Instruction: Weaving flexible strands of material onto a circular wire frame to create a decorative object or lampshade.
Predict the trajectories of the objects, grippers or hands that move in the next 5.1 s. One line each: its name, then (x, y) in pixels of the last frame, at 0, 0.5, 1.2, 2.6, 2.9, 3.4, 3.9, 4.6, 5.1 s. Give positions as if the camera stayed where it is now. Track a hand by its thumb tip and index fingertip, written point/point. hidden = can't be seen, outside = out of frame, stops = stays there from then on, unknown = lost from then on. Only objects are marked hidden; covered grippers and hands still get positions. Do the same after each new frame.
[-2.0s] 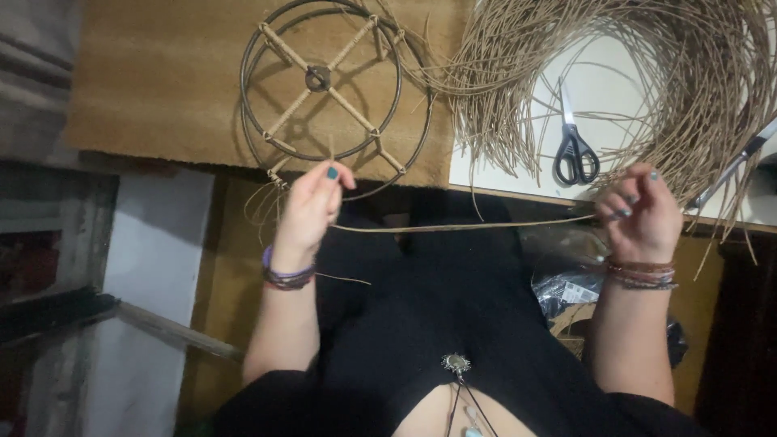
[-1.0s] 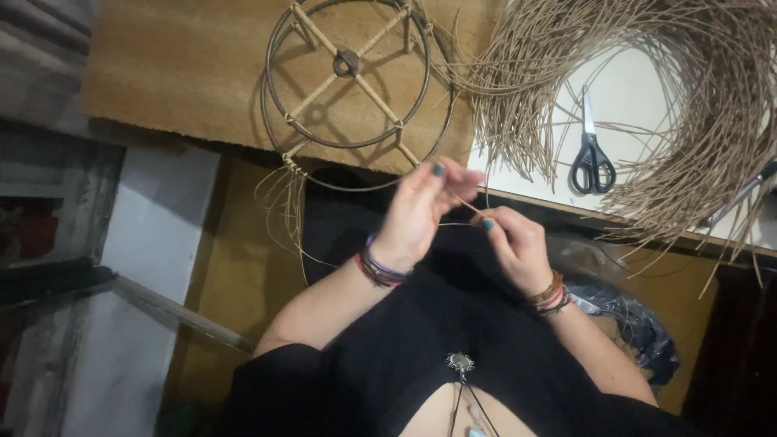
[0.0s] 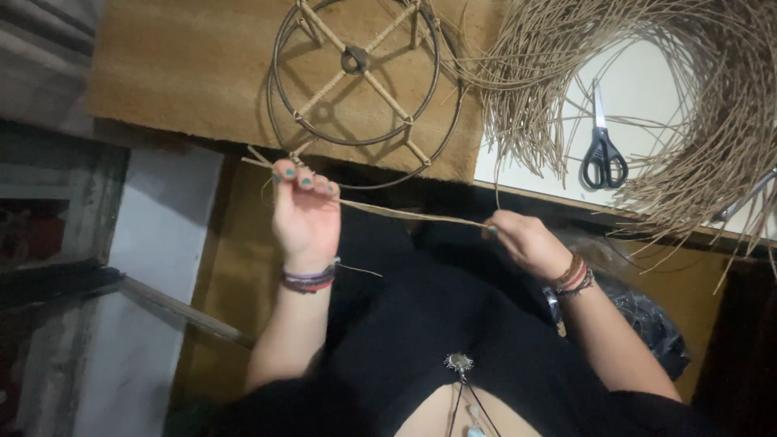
thin tan weaving strand: (395, 214) (442, 262) (412, 200) (395, 193) (391, 191) (388, 190) (389, 209) (341, 224) (291, 200)
left hand: (282, 171)/(289, 175) (368, 199)/(367, 168) (421, 247)/(425, 240) (399, 213)/(405, 193) (363, 164)/(370, 168) (337, 153)/(351, 154) (375, 196)/(391, 186) (316, 177)/(327, 174) (286, 181)/(284, 181)
right hand: (490, 228)/(485, 232) (393, 168)/(386, 161) (427, 220)/(407, 215) (409, 202)/(405, 216) (417, 202)/(406, 195) (417, 214)/(404, 208) (392, 226)/(395, 233) (408, 184)/(407, 174) (625, 67)/(620, 48)

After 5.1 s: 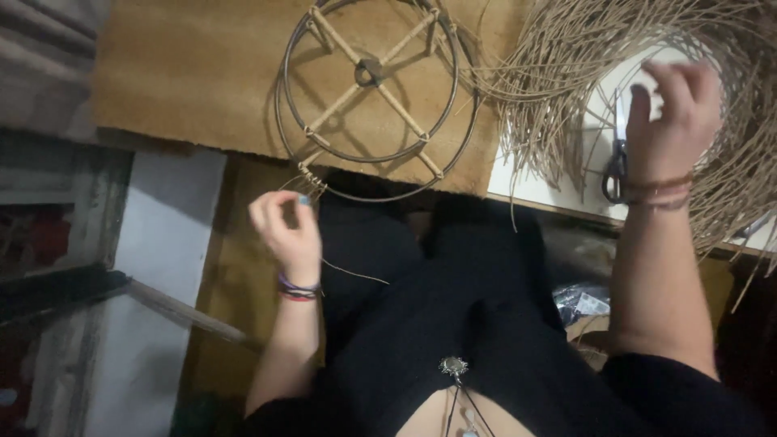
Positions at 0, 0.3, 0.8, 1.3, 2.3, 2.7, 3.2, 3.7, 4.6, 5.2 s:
thin tan weaving strand: hidden hidden (562, 225) (471, 274) (496, 224) (501, 221) (459, 217) (385, 194) (432, 248) (429, 224)
left hand: (296, 199)/(294, 199) (427, 216)/(432, 215) (516, 208)/(541, 202) (348, 163)/(379, 164) (499, 231)/(515, 229) (504, 237)/(516, 236) (425, 191)/(438, 192) (374, 193)/(385, 194) (387, 236)/(392, 234) (427, 185)/(429, 179)
right hand: (650, 84)/(646, 66) (648, 48)/(638, 62) (569, 239)/(564, 235) (604, 243)/(598, 237) (503, 240)/(496, 241) (500, 238)/(495, 236) (496, 239)/(484, 238) (462, 253)/(462, 260) (426, 232)/(428, 201) (434, 211)/(433, 210)

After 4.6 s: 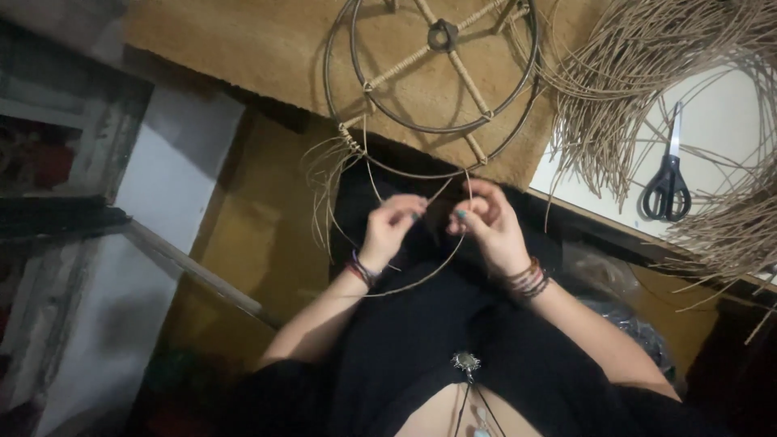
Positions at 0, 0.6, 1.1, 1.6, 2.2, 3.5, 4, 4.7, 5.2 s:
thin tan weaving strand: (463, 231) (466, 205) (456, 198) (448, 179) (445, 176) (438, 246) (370, 195) (341, 146) (348, 141)
left hand: (416, 212)/(423, 211) (473, 165)/(476, 158) (444, 182)/(444, 144) (450, 193)/(459, 186) (421, 131)/(428, 137) (438, 170)/(443, 170) (349, 139)/(361, 141) (352, 154)/(335, 131) (352, 166)/(319, 126)
right hand: (460, 213)/(467, 182) (470, 194)/(470, 192) (467, 197)/(457, 202) (457, 198)/(446, 196) (457, 204)/(452, 203) (450, 182)/(451, 170) (449, 168)/(448, 165) (346, 148)/(353, 149) (359, 163)/(361, 146)

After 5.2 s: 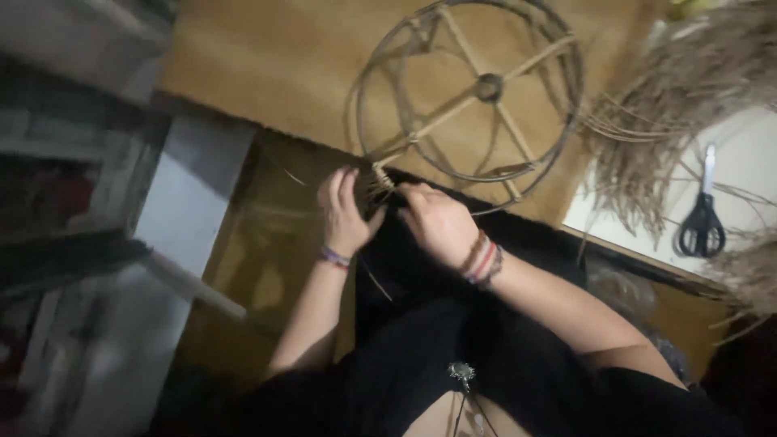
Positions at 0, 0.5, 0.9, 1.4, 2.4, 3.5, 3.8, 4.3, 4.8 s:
thin tan weaving strand: hidden hidden hidden (730, 289) (562, 287) (488, 246) (463, 230) (500, 287) (488, 247)
left hand: (384, 208)/(355, 172) (549, 235)/(553, 229) (587, 252)/(592, 249) (637, 254)/(670, 265) (534, 232)/(549, 221) (399, 173)/(419, 168) (365, 183)/(380, 179) (450, 225)/(442, 192) (487, 289)/(498, 291)
right hand: (398, 211)/(400, 194) (664, 135)/(667, 127) (650, 129)/(649, 130) (746, 303)/(729, 294) (572, 299)/(563, 293) (551, 284)/(544, 282) (547, 275)/(540, 277) (473, 208)/(474, 204) (510, 248)/(493, 241)

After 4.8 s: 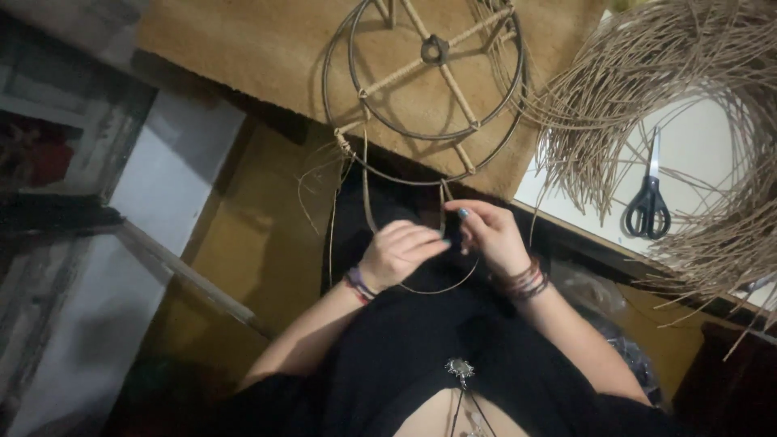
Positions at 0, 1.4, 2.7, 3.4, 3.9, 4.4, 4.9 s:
thin tan weaving strand: (443, 206) (443, 204) (430, 198) (418, 245) (335, 214) (326, 175) (326, 175)
left hand: (438, 245)/(449, 246) (418, 234)/(428, 183) (425, 222)/(424, 221) (427, 177)/(431, 196) (340, 160)/(334, 161) (433, 188)/(436, 184) (544, 198)/(568, 201)
right hand: (466, 209)/(451, 203) (451, 203)/(443, 205) (436, 219)/(417, 209) (447, 191)/(451, 177) (450, 192)/(453, 179) (592, 101)/(597, 106) (662, 168)/(647, 165)

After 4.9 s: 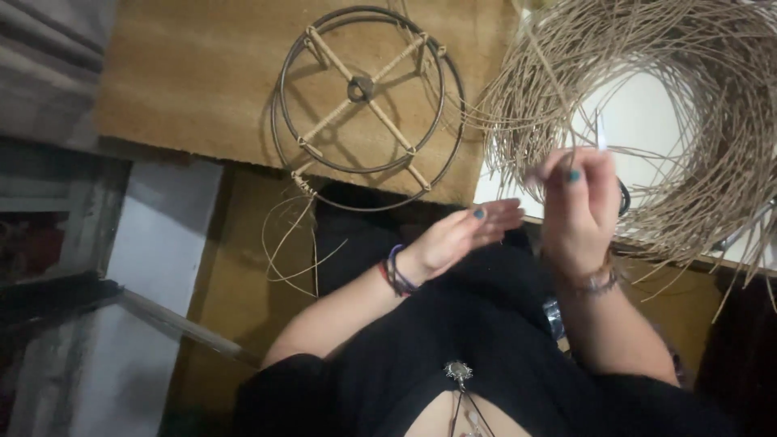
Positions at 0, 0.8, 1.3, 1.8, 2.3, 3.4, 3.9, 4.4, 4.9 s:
thin tan weaving strand: (563, 109) (428, 246) (455, 268) (454, 261) (383, 211) (403, 272) (411, 225) (412, 216) (407, 224)
left hand: (486, 208)/(513, 206) (290, 191)/(308, 195) (403, 198)/(420, 181) (387, 194)/(405, 183) (275, 170)/(281, 159) (371, 214)/(365, 202) (430, 262)/(434, 257) (400, 175)/(404, 186) (390, 246)/(400, 228)
right hand: (577, 166)/(565, 165) (602, 216)/(590, 215) (479, 272)/(472, 266) (481, 269)/(477, 272) (489, 246)/(478, 245) (384, 204)/(388, 206) (434, 240)/(414, 232) (425, 226)/(418, 220) (418, 227)/(411, 231)

